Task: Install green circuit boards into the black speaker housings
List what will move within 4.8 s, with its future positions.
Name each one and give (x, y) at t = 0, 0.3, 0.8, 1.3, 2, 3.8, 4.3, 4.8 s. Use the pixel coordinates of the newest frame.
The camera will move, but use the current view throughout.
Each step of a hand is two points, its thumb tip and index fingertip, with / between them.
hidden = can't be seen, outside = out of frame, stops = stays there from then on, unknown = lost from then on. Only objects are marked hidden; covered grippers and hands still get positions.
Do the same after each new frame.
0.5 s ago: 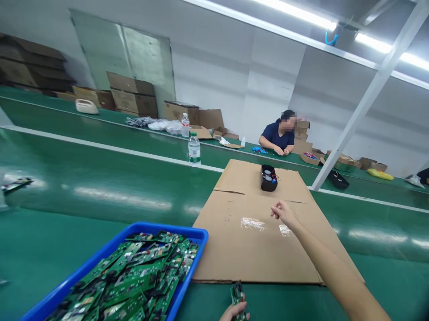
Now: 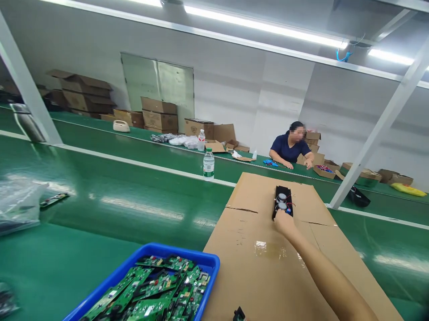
black speaker housing: (283, 202) (280, 241) outside outside outside outside outside outside
right hand: (274, 218)/(277, 215) (304, 235)/(291, 231) outside outside outside outside outside outside

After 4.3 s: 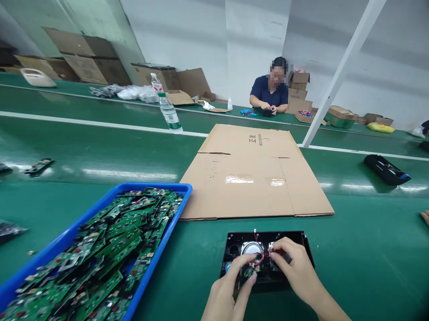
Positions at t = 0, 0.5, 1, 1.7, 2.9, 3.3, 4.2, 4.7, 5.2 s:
green circuit board: (251, 267) (252, 265) (254, 267) (252, 275) (250, 259) (250, 256) (256, 265) (250, 272) (252, 270)
left hand: (256, 274)/(258, 259) (254, 269)/(261, 252) (254, 272)/(264, 257) (253, 276)/(267, 268) (255, 262)/(254, 249) (252, 258)/(253, 244) (256, 266)/(264, 258) (256, 270)/(265, 265) (258, 272)/(267, 264)
right hand: (272, 250)/(269, 253) (267, 257)/(262, 266) (267, 262)/(265, 275) (265, 262)/(257, 259) (274, 243)/(270, 242) (275, 254)/(265, 256) (272, 256)/(265, 265) (264, 265)/(261, 259) (262, 265)/(261, 256)

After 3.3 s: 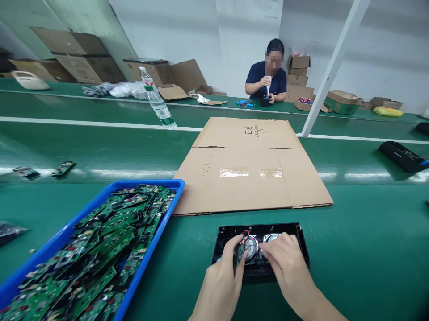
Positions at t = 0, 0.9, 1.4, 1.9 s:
green circuit board: (242, 250) (248, 259) (241, 266) (243, 264)
left hand: (244, 252)/(245, 238) (247, 260)/(257, 252) (247, 264)/(257, 259) (249, 266)/(259, 258)
right hand: (267, 248)/(257, 250) (264, 250)/(258, 258) (254, 259)/(253, 253) (253, 259)/(253, 250)

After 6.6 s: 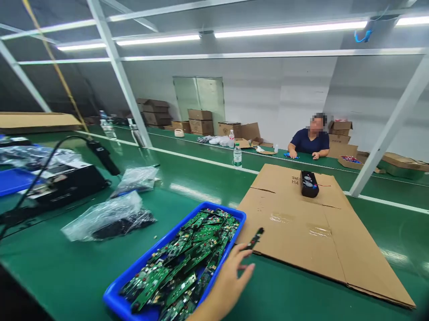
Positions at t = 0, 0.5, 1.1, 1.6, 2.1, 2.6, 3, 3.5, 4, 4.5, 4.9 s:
green circuit board: (255, 239) (279, 221) (289, 233) (286, 227) (276, 221) (267, 218) (258, 242) (240, 279) (241, 300) outside outside
black speaker housing: (309, 184) (309, 184) (307, 182) (305, 194) (301, 214) (345, 274) outside (311, 319) stops
left hand: (250, 262)/(253, 253) (286, 246)/(279, 230) (285, 265)/(285, 240) (286, 261)/(283, 235) (287, 257)/(274, 228) (278, 240)/(266, 222) (250, 258)/(251, 251) (235, 290)/(225, 277) (228, 298)/(230, 278) (246, 292)/(251, 282) (252, 294)/(255, 284)

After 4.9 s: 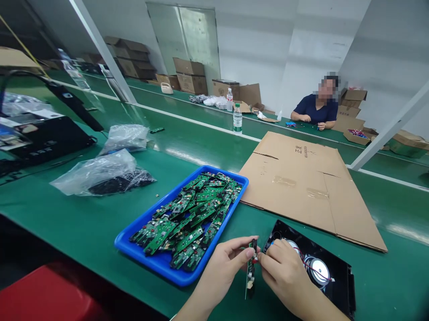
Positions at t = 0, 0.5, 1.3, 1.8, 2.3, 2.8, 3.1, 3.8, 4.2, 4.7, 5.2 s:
green circuit board: (251, 268) (252, 270) (255, 264) (257, 246) (250, 266) (257, 266) (257, 264) (259, 268) (263, 278) (279, 273) (285, 260)
left hand: (259, 248)/(260, 239) (260, 249)/(260, 240) (265, 265)/(261, 232) (257, 254)/(256, 228) (255, 269)/(266, 249) (264, 263)/(269, 250) (266, 265)/(265, 248) (268, 288)/(262, 266) (272, 277)/(269, 265) (287, 274)/(280, 263) (289, 262)/(287, 248)

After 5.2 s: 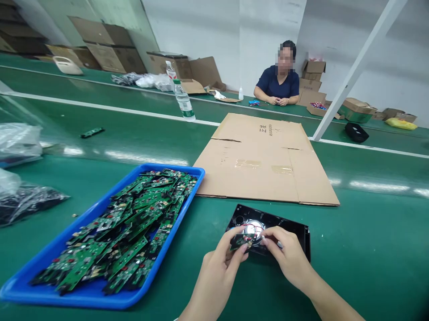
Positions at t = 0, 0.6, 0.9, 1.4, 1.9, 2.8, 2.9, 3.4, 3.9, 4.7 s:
green circuit board: (244, 242) (252, 239) (257, 239) (256, 240) (255, 241) (252, 233) (251, 233) (257, 232) (259, 232) (259, 237)
left hand: (247, 243)/(247, 229) (256, 243)/(260, 228) (256, 244)/(262, 229) (256, 245)/(263, 231) (251, 246)/(268, 232) (254, 233)/(255, 223) (255, 233)/(255, 222) (260, 236)/(264, 227) (260, 237)/(267, 229) (261, 239)/(274, 236)
right hand: (265, 238)/(258, 242) (263, 241)/(258, 246) (265, 241)/(260, 249) (263, 241)/(260, 247) (262, 240)/(260, 245) (277, 232)/(270, 235) (275, 236)/(268, 240) (270, 241)/(266, 247) (270, 242)/(269, 251) (270, 240)/(266, 238)

